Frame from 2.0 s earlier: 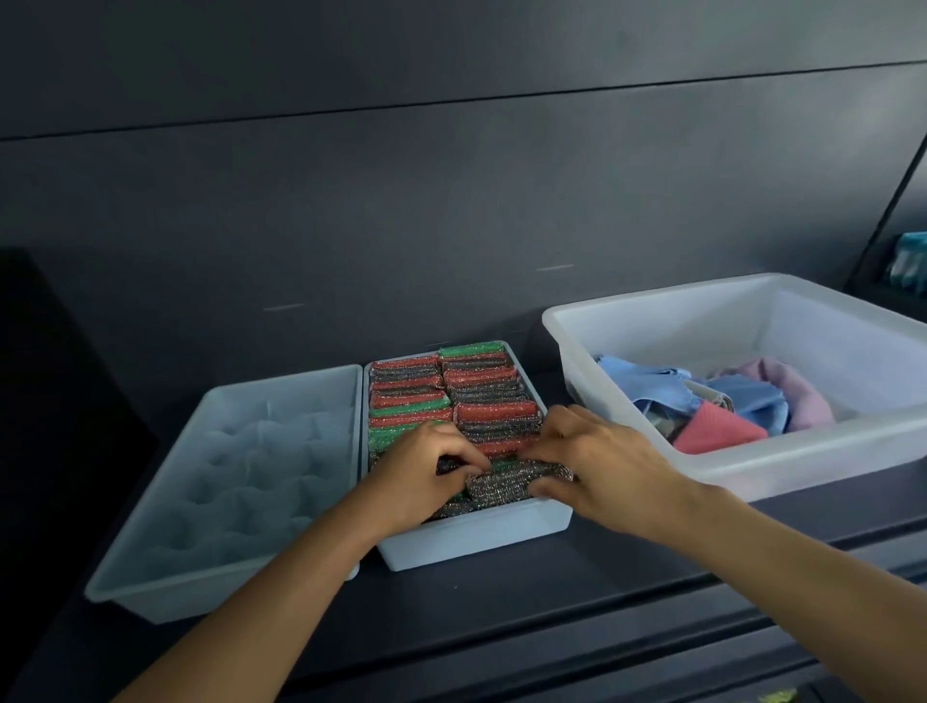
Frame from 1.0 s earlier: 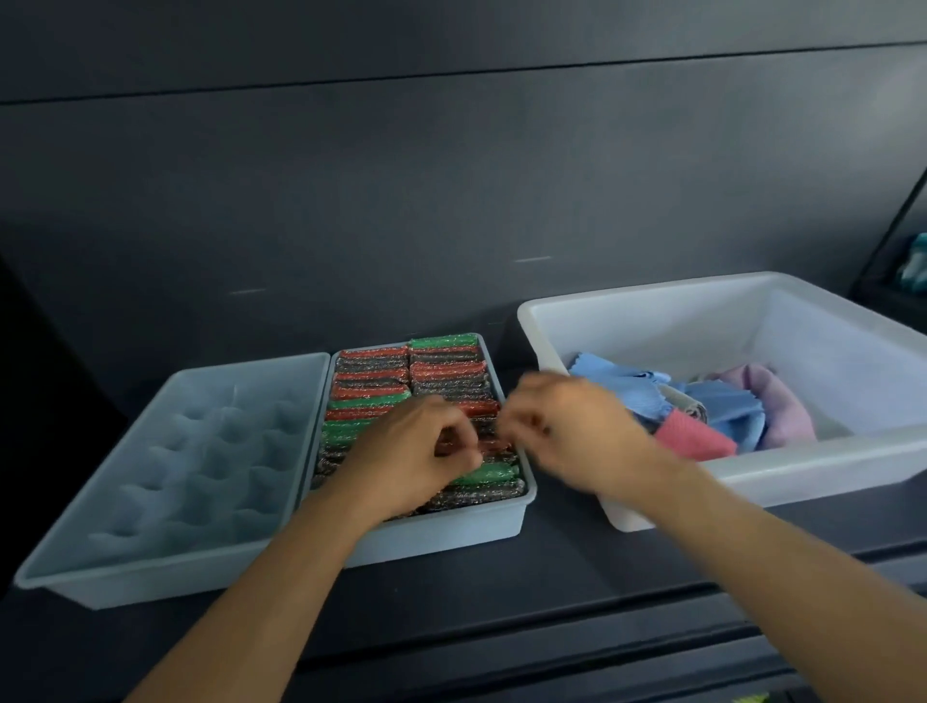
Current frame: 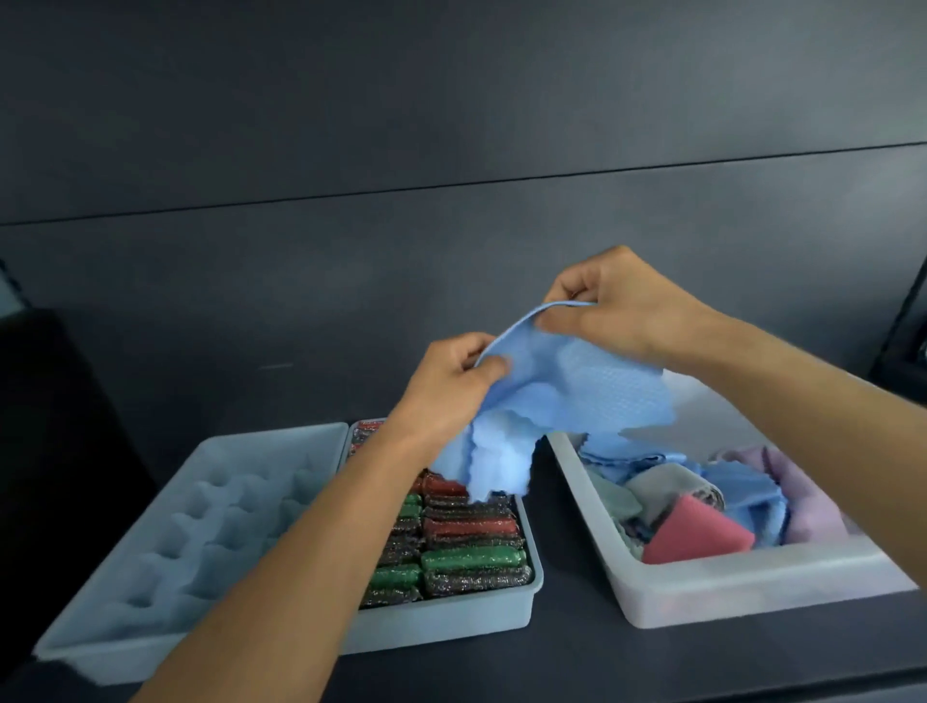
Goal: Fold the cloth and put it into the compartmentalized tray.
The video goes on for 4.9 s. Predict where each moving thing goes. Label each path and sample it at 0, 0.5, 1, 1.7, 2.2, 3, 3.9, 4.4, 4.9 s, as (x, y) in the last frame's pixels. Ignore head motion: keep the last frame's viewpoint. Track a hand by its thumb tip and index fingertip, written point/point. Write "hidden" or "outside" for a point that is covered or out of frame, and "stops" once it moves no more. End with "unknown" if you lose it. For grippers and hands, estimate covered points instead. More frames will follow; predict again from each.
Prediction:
light blue cloth: (550, 388) (427, 424) (367, 451) (389, 399) (391, 361) (359, 378) (324, 379) (336, 399) (323, 426)
left hand: (502, 365)/(513, 369) (332, 428)/(337, 433) (275, 447)/(296, 438) (251, 413)/(241, 413) (283, 391)/(286, 397) (267, 433)/(278, 432) (295, 338)/(325, 338) (326, 378)/(328, 375) (311, 411)/(332, 411)
right hand: (539, 320)/(548, 329) (491, 405)/(507, 413) (449, 414)/(437, 405) (508, 371)/(497, 361) (489, 336)/(494, 343) (432, 308)/(441, 314) (335, 353)/(331, 340) (343, 387)/(335, 379) (355, 396)/(315, 391)

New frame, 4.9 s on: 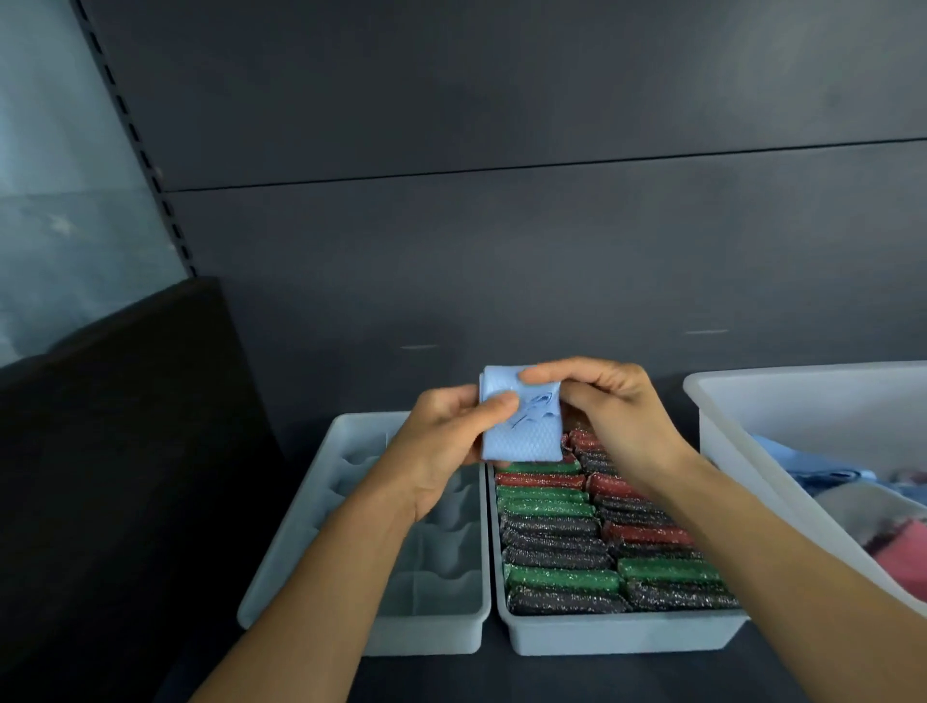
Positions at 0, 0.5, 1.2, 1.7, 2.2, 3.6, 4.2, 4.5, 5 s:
light blue cloth: (523, 415) (480, 420) (361, 420) (355, 446) (363, 449) stops
light blue cloth: (814, 467) (814, 467) hidden hidden hidden (763, 353) (652, 428) (606, 389) (558, 422)
left hand: (515, 398)/(525, 399) (456, 420)/(477, 411) (340, 430)/(347, 402) (335, 449)/(354, 419) (352, 435)/(357, 405) (736, 364)/(669, 314) (688, 313)/(666, 313) (569, 267)/(562, 272) (469, 374)/(467, 386)
right hand: (556, 384)/(526, 377) (500, 418)/(482, 405) (369, 430)/(365, 413) (372, 447)/(364, 438) (383, 439)/(376, 419) (819, 343)/(817, 349) (657, 381)/(609, 381) (645, 459)/(619, 450) (654, 414)/(672, 420)

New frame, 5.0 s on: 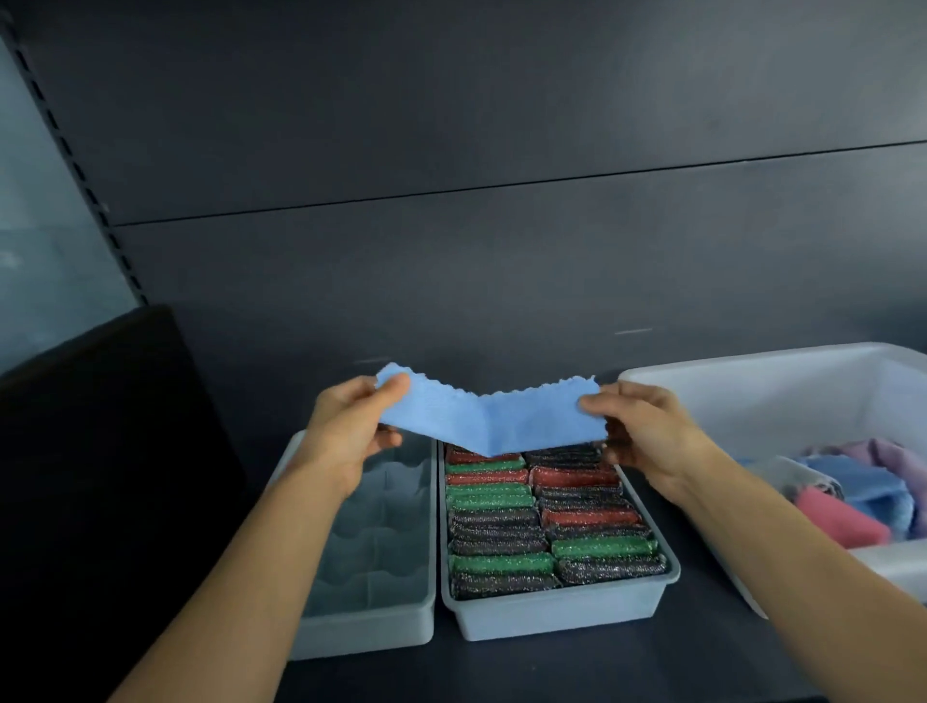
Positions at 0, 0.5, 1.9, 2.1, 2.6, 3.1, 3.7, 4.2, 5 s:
light blue cloth: (490, 419) (495, 388) (475, 427) (449, 430) (324, 434) (352, 444) (358, 462) (362, 460) (369, 456)
gray cloth: (794, 475) (794, 475) (794, 475) (794, 475) (794, 475) (794, 475) (794, 475) (794, 475) (766, 471)
left hand: (408, 380)/(409, 392) (513, 389)/(507, 359) (457, 420)/(461, 406) (425, 433)/(434, 410) (302, 446)/(312, 410) (334, 447)/(342, 431) (329, 448)/(344, 437) (438, 436)/(438, 412) (727, 459)/(714, 443)
right hand: (575, 406)/(589, 410) (536, 328)/(506, 371) (477, 411)/(464, 417) (456, 430)/(437, 410) (330, 450)/(327, 421) (359, 443)/(353, 433) (367, 452)/(376, 439) (462, 440)/(457, 419) (783, 471)/(784, 476)

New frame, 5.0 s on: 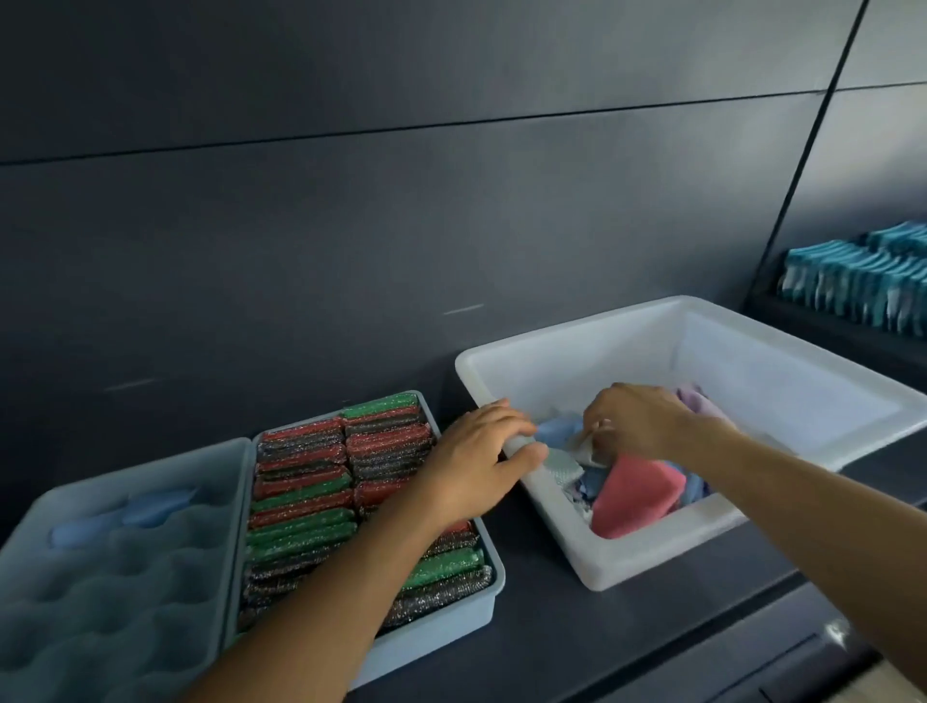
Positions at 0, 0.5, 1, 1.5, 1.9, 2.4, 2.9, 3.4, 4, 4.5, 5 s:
gray cloth: (588, 442) (497, 380) (335, 432) (277, 411) (308, 425) (248, 429) (185, 522) (159, 476) (193, 492) (198, 495) (208, 497)
left hand: (545, 445)/(538, 424) (452, 337)/(477, 321) (337, 340)/(347, 344) (286, 409)/(288, 392) (304, 462)/(305, 386) (265, 420)/(273, 425) (165, 490)/(191, 505) (139, 482)/(138, 455) (146, 506)/(151, 510) (147, 506)/(150, 508) (167, 476)/(186, 457)
right hand: (601, 440)/(602, 446) (508, 331)/(490, 332) (342, 394)/(340, 391) (311, 412)/(295, 390) (334, 394)/(298, 393) (270, 410)/(270, 430) (227, 498)/(205, 511) (178, 486)/(178, 473) (212, 473)/(207, 459) (209, 480)/(211, 461) (223, 467)/(210, 452)

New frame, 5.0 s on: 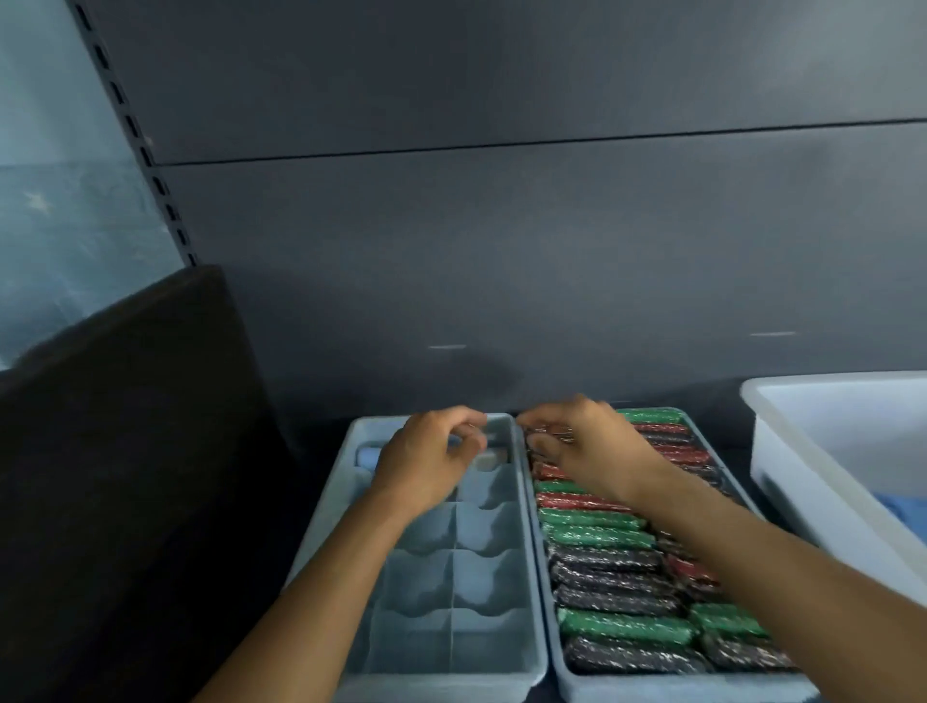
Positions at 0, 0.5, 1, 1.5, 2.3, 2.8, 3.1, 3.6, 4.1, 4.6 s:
light blue cloth: hidden outside (922, 517) outside (807, 388) (816, 384) (791, 382) (767, 414) (687, 392) (595, 424)
left hand: (479, 434)/(489, 421) (925, 525)/(908, 475) outside/(896, 486) outside (828, 296)/(821, 321) (802, 297)/(785, 321) (785, 365)/(785, 371) (699, 418)/(762, 393) (677, 392)/(678, 385) (559, 383)/(594, 404)
right hand: (531, 440)/(515, 422) outside outside outside (847, 338)/(778, 396) (813, 336)/(779, 343) (811, 332)/(752, 336) (774, 398)/(780, 381) (714, 407)/(694, 410) (629, 395)/(618, 416)

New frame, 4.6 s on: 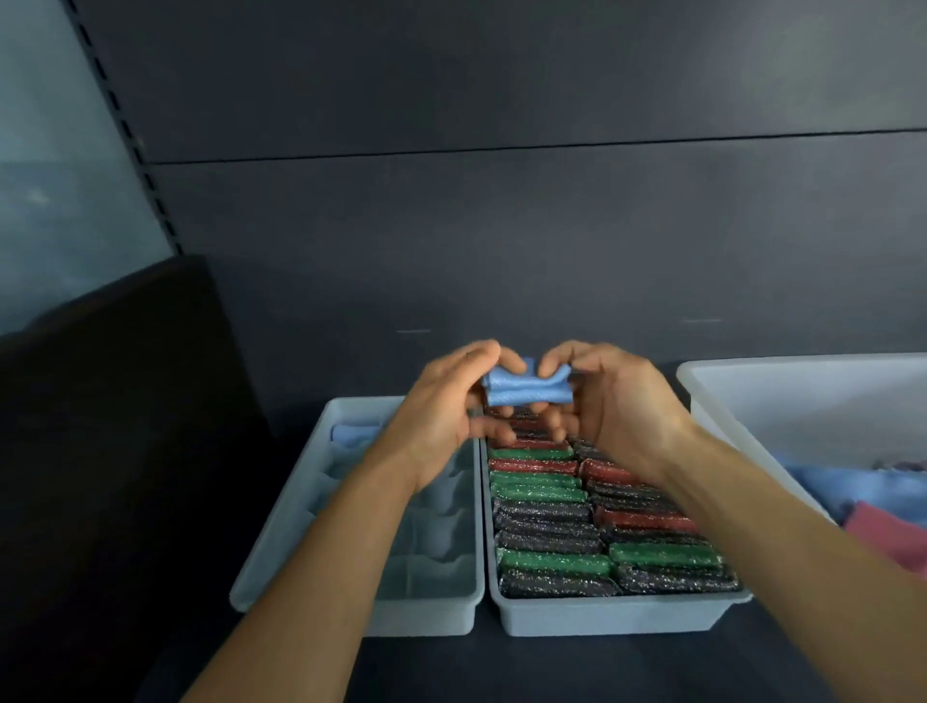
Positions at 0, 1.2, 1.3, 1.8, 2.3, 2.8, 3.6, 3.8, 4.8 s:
light blue cloth: (527, 386) (340, 456) (335, 458) (352, 463) stops
pale green cloth: hidden hidden hidden hidden hidden (846, 506) (827, 380) (729, 386) (677, 405)
left hand: (499, 352)/(527, 369) (331, 457)/(343, 433) (317, 463)/(335, 434) (334, 459)/(339, 430) (669, 473)/(671, 441) (786, 500)/(816, 463) (753, 342)/(754, 333) (676, 347)/(645, 340) (578, 402)/(609, 386)
right hand: (559, 363)/(545, 378) (350, 454)/(349, 445) (351, 450)/(348, 439) (378, 454)/(361, 450) (707, 418)/(689, 416) (819, 519)/(795, 505) (783, 315)/(729, 347) (671, 383)/(649, 374) (641, 385)/(638, 379)

